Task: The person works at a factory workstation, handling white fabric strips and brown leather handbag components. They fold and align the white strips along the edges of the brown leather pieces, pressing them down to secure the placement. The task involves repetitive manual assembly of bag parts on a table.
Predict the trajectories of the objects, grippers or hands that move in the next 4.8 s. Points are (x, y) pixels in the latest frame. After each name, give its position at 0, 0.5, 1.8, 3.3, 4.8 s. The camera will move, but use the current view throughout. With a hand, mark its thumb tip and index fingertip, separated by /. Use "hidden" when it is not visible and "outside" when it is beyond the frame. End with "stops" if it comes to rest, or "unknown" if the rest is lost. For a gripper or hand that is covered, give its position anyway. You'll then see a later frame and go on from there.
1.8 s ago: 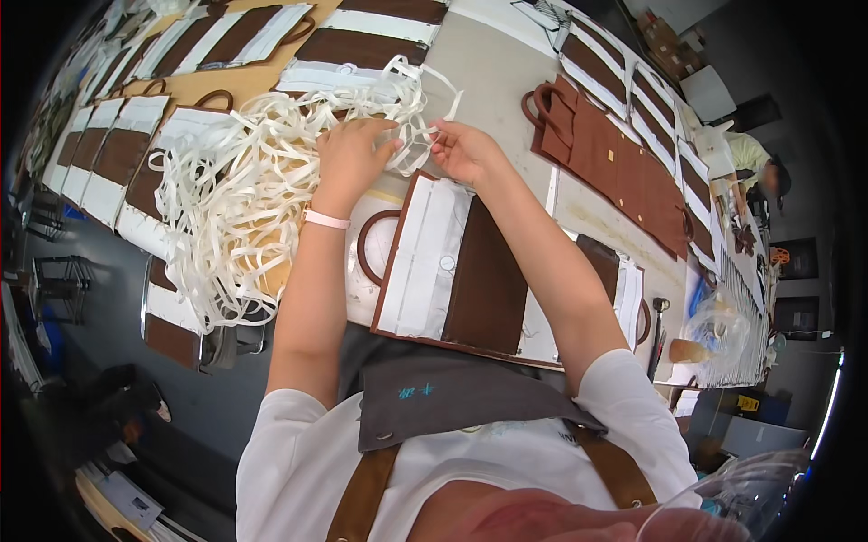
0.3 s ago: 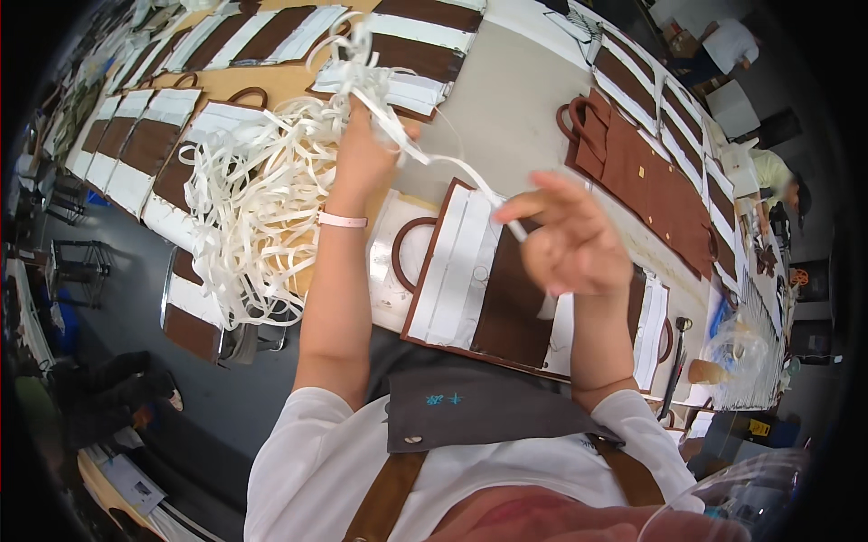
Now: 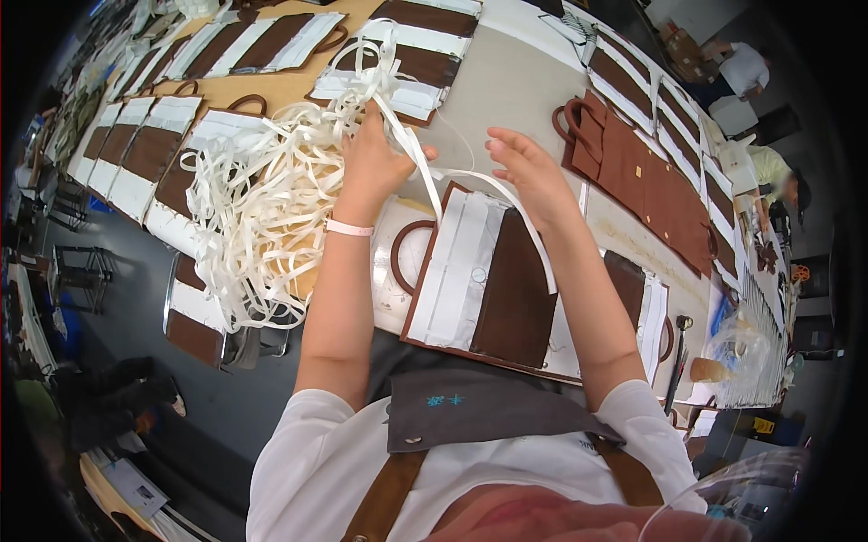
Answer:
left hand: (437, 155)/(377, 98) (374, 121)/(352, 92) (434, 176)/(384, 103) (441, 181)/(379, 88) (446, 189)/(419, 125)
right hand: (494, 139)/(481, 136) (496, 131)/(491, 136) (461, 140)/(456, 150) (545, 107)/(533, 86) (514, 85)/(510, 90)

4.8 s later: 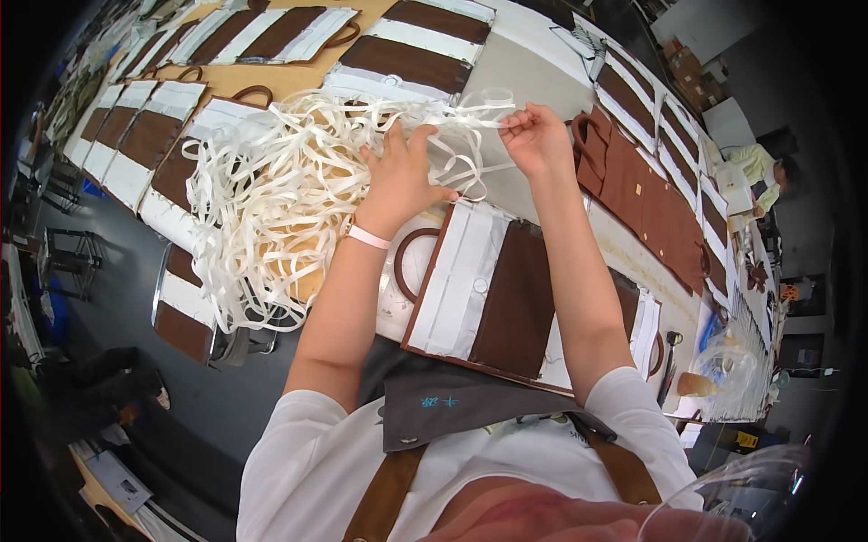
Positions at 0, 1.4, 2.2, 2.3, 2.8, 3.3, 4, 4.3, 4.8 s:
left hand: (451, 196)/(429, 129) (356, 116)/(347, 97) (423, 154)/(426, 136) (424, 156)/(424, 138) (429, 163)/(421, 140) (340, 114)/(331, 101) (369, 136)/(364, 125) (373, 142)/(371, 128) (383, 126)/(382, 122)
right hand: (526, 97)/(523, 102) (514, 100)/(503, 86) (474, 149)/(469, 139) (474, 152)/(471, 145) (508, 187)/(525, 194) (468, 141)/(469, 131) (401, 136)/(399, 131) (424, 107)/(423, 110) (485, 59)/(469, 62)

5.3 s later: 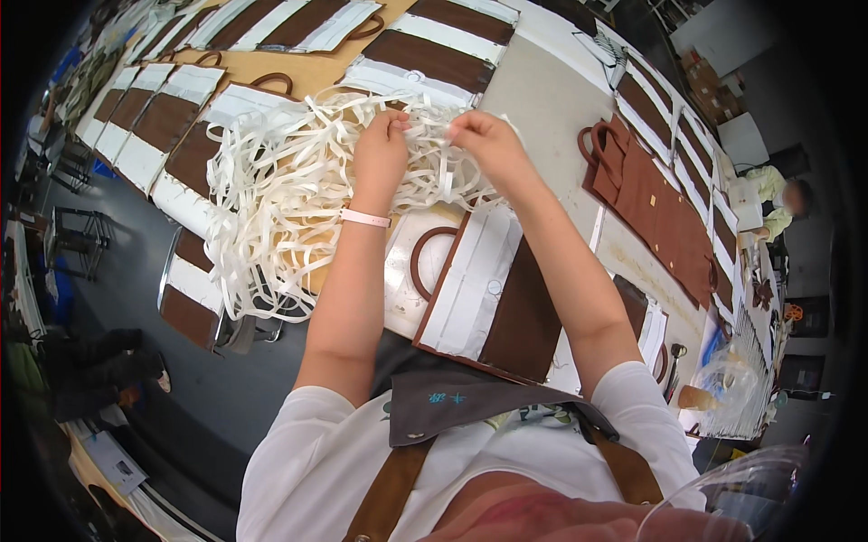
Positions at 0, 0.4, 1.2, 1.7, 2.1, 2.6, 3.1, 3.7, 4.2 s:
left hand: (394, 122)/(402, 114) (396, 122)/(396, 114) (414, 121)/(406, 108) (485, 163)/(495, 142) (481, 175)/(483, 165) (487, 165)/(485, 162) (437, 133)/(441, 132) (428, 126)/(450, 114) (460, 138)/(472, 134)
right hand: (445, 132)/(444, 135) (610, 104)/(598, 107) (572, 136)/(578, 100) (539, 147)/(530, 142) (493, 164)/(489, 148) (501, 151)/(499, 149) (584, 85)/(584, 81) (482, 178)/(487, 188) (488, 187)/(475, 190)

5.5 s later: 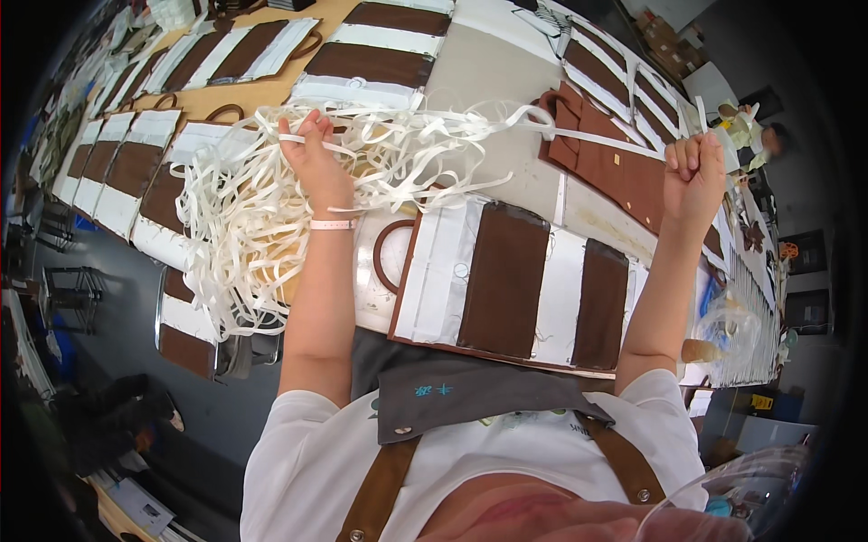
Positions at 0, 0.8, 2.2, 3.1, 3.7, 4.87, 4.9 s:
tangled pile of white fabric strips: (282, 196) (359, 197) (392, 235) (361, 197) (328, 215) (308, 223) (309, 222)
left hand: (309, 121)/(288, 116) (260, 174)/(291, 200) (492, 177)/(487, 154) (484, 101)/(475, 98) (494, 256)/(507, 247) (476, 174)/(481, 167) (477, 174)/(480, 168)
right hand: (711, 135)/(697, 140) (653, 254)/(640, 262) (565, 305)/(553, 303) (519, 305)/(530, 275) (496, 190)/(498, 174) (520, 205)/(520, 203) (520, 205)/(521, 202)

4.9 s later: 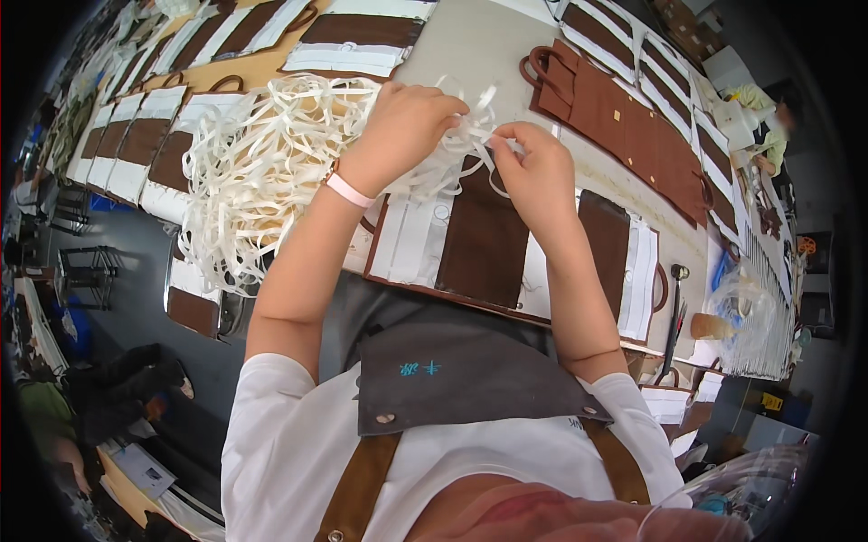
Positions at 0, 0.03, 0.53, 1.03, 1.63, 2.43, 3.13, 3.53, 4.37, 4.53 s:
tangled pile of white fabric strips: (287, 163) (288, 161) (288, 163) (287, 151) (273, 162) (273, 166) (271, 168) (271, 171) (307, 152) (302, 150)
single white fabric strip: hidden hidden hidden hidden hidden (458, 173) (484, 198) (480, 202) (519, 175) (521, 144)
left hand: (452, 115)/(458, 109) (453, 116)/(457, 111) (428, 87)/(434, 82) (447, 131)/(449, 113) (436, 135)/(443, 133) (441, 122)/(453, 132) (440, 133)/(447, 133) (448, 147)/(459, 135) (437, 173)/(435, 173) (417, 165)/(417, 163)
right hand: (496, 143)/(498, 142) (496, 142)/(499, 141) (490, 171)/(495, 169) (507, 150)/(510, 150) (510, 111)/(516, 115) (455, 175)/(439, 158) (482, 180)/(460, 178) (475, 192)/(456, 196) (541, 76)/(522, 79) (548, 51)/(529, 50)

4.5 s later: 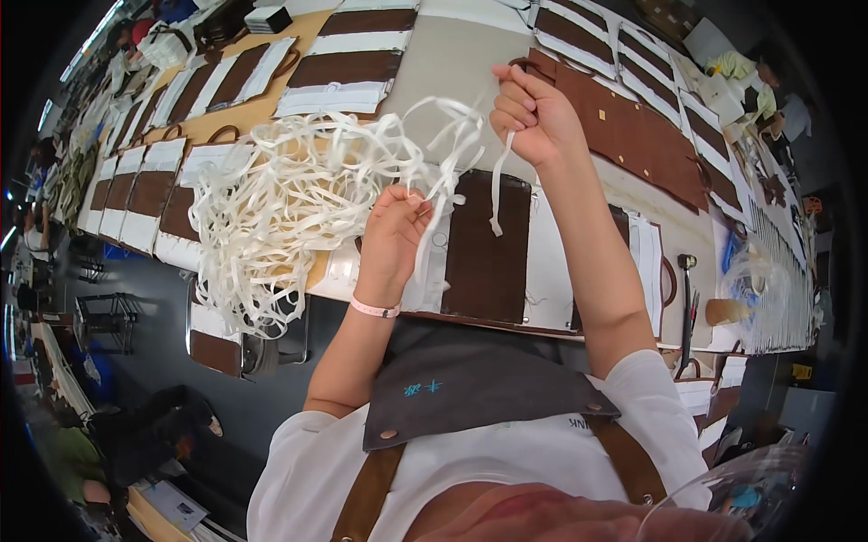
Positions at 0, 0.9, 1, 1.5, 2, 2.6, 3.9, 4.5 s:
tangled pile of white fabric strips: (298, 196) (286, 208) (281, 209) (310, 192) (281, 204) (276, 207) (281, 211) (283, 213)
single white fabric strip: (502, 165) (686, 297) (696, 308) (589, 342) (589, 342) hidden hidden hidden
left hand: (408, 198)/(407, 197) (397, 125)/(397, 91) (397, 116)/(403, 88) (288, 172)/(290, 156) (328, 188)/(327, 178) (281, 154)/(281, 130) (373, 208)/(358, 196) (367, 206)/(361, 192)
right hand: (517, 65)/(498, 68) (748, 268)/(711, 247) (707, 276)/(684, 261) (581, 279)/(574, 229) (437, 196)/(427, 178) (424, 170)/(401, 157) (387, 184)/(396, 176) (387, 178)/(387, 177)

